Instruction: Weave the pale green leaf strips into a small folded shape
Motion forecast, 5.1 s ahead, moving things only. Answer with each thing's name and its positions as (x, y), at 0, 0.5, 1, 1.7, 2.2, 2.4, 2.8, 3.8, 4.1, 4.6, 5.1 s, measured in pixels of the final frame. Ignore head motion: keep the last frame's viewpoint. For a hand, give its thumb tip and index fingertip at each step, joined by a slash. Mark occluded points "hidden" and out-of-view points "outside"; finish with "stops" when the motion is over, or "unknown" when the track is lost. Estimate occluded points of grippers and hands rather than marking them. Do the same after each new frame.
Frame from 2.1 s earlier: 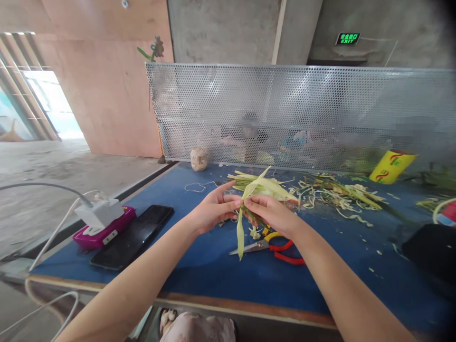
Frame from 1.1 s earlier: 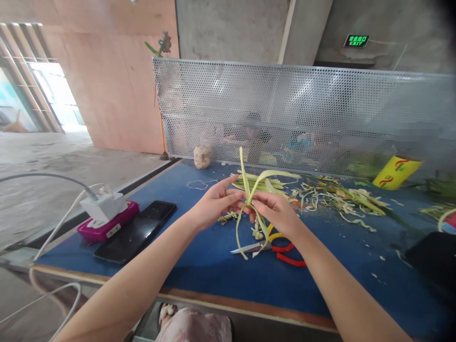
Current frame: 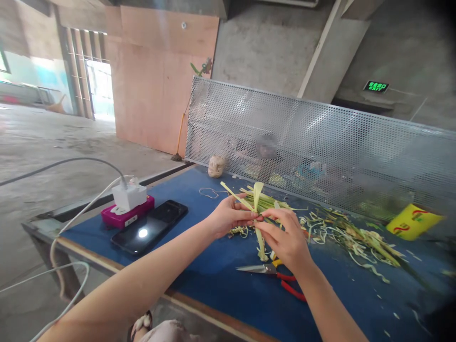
pale green woven leaf strips: (256, 213) (258, 214) (257, 215) (247, 208) (258, 216) (261, 220) (261, 222) (262, 220) (257, 226) (262, 219) (267, 223)
left hand: (259, 216)/(251, 196) (259, 219)/(250, 189) (260, 221)/(256, 198) (250, 209)/(239, 187) (255, 221)/(254, 190) (261, 225)/(258, 194) (263, 220)/(262, 201) (264, 222)/(262, 213) (261, 231)/(257, 211) (267, 244)/(272, 214) (271, 233)/(272, 217)
right hand: (263, 226)/(254, 224) (261, 215)/(263, 218) (260, 217)/(259, 218) (257, 229)/(262, 238) (276, 212)/(273, 212) (274, 211)/(274, 213) (263, 221)/(264, 220) (270, 221)/(265, 222) (267, 229)/(260, 229) (260, 223)/(258, 219) (275, 211)/(282, 203)

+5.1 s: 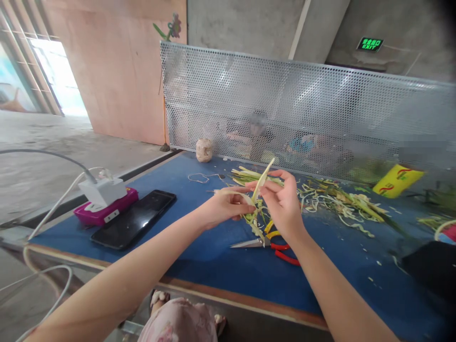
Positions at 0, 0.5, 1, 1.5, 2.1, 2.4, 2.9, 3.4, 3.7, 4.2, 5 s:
pale green woven leaf strips: (254, 200) (253, 203) (247, 202) (242, 197) (248, 194) (247, 195) (245, 195) (245, 188) (242, 184) (240, 181) (237, 187)
left hand: (260, 210)/(261, 194) (254, 204)/(254, 190) (249, 208)/(253, 192) (246, 198)/(245, 197) (248, 191)/(246, 174) (252, 198)/(250, 178) (243, 185)/(230, 172) (252, 198)/(247, 176) (248, 190)/(231, 178) (241, 180)/(226, 162) (251, 191)/(237, 166)
right hand: (262, 187)/(270, 178) (256, 205)/(267, 211) (248, 212)/(252, 215) (247, 210)/(232, 198) (254, 207)/(236, 199) (252, 209)/(239, 206) (253, 210)/(237, 205) (261, 195)/(247, 191) (257, 197)/(243, 191) (257, 210)/(240, 209) (251, 200)/(248, 188)

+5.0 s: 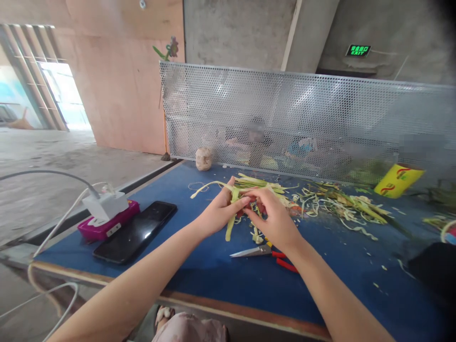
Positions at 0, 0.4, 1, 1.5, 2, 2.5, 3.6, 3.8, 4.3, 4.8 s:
pale green woven leaf strips: (236, 196) (241, 198) (238, 200) (240, 198) (242, 199) (239, 204) (254, 199) (251, 202) (253, 204) (250, 207)
left hand: (249, 199)/(235, 174) (252, 204)/(239, 175) (252, 210)/(235, 177) (254, 208)/(243, 185) (250, 199)/(245, 187) (235, 188)/(237, 182) (254, 212)/(232, 180) (254, 216)/(234, 185) (257, 231)/(252, 203) (255, 215)/(242, 181)
right hand: (249, 208)/(246, 197) (257, 203)/(253, 206) (253, 208)/(252, 209) (255, 204)/(255, 219) (254, 199)/(245, 202) (247, 204)/(239, 201) (250, 197)/(247, 201) (244, 207)/(245, 207) (250, 201)/(248, 203) (253, 198)/(241, 196)

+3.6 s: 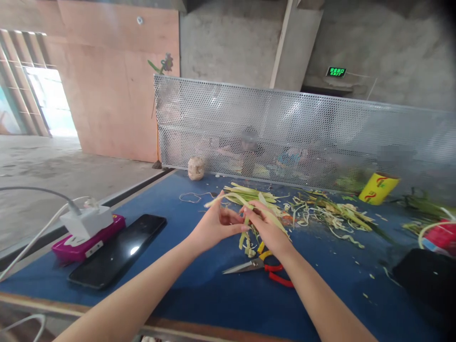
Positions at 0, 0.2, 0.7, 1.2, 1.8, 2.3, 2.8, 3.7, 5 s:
pale green woven leaf strips: (247, 211) (244, 215) (246, 216) (243, 220) (244, 216) (240, 218) (243, 218) (242, 220) (252, 212)
left hand: (247, 226)/(225, 191) (247, 229)/(227, 197) (250, 246)/(245, 215) (247, 229)/(235, 193) (245, 222)/(236, 187) (246, 228)/(234, 188) (243, 224)/(238, 192) (238, 208)/(232, 185) (248, 231)/(239, 197)
right hand: (243, 210)/(240, 213) (237, 221)/(238, 220) (243, 214)/(241, 216) (246, 211)/(234, 209) (250, 211)/(252, 219) (244, 217)/(245, 225) (252, 223)/(265, 240) (239, 217)/(235, 225) (257, 204)/(251, 206)

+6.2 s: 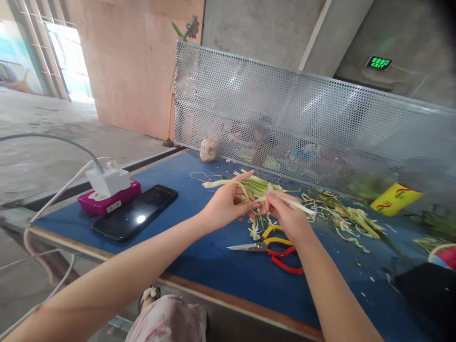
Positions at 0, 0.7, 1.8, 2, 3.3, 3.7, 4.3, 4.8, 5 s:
pale green woven leaf strips: (255, 199) (249, 195) (248, 191) (246, 193) (257, 196) (259, 199) (251, 189) (253, 194) (253, 193)
left hand: (261, 205)/(260, 183) (253, 191)/(247, 171) (247, 183)/(239, 161) (245, 181)/(232, 163) (257, 200)/(248, 165) (257, 204)/(255, 168) (251, 193)/(240, 167) (256, 195)/(252, 169) (256, 194)/(245, 167)
right hand: (266, 193)/(267, 212) (253, 188)/(249, 199) (261, 189)/(253, 197) (256, 198)/(250, 200) (261, 204)/(258, 204) (262, 207)/(261, 210) (265, 196)/(260, 196) (264, 189)/(257, 192) (256, 192)/(250, 195)

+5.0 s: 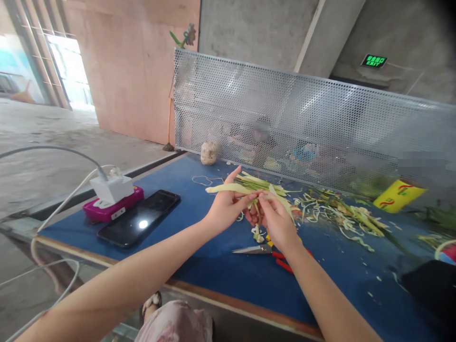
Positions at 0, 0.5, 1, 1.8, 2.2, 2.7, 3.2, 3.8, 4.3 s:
pale green woven leaf strips: (255, 195) (257, 199) (259, 195) (254, 198) (261, 201) (256, 203) (244, 195) (250, 195) (255, 197)
left hand: (259, 197)/(246, 170) (255, 191)/(234, 167) (259, 196)/(243, 173) (245, 187)/(237, 165) (259, 198)/(233, 169) (257, 205)/(249, 188) (247, 194)/(231, 181) (251, 195)/(233, 173) (256, 202)/(234, 164)
right hand: (259, 194)/(253, 197) (251, 205)/(254, 204) (261, 195)/(262, 198) (261, 194)/(252, 197) (269, 190)/(251, 192) (261, 195)/(252, 197) (246, 219)/(241, 200) (258, 200)/(256, 202) (259, 196)/(261, 202)

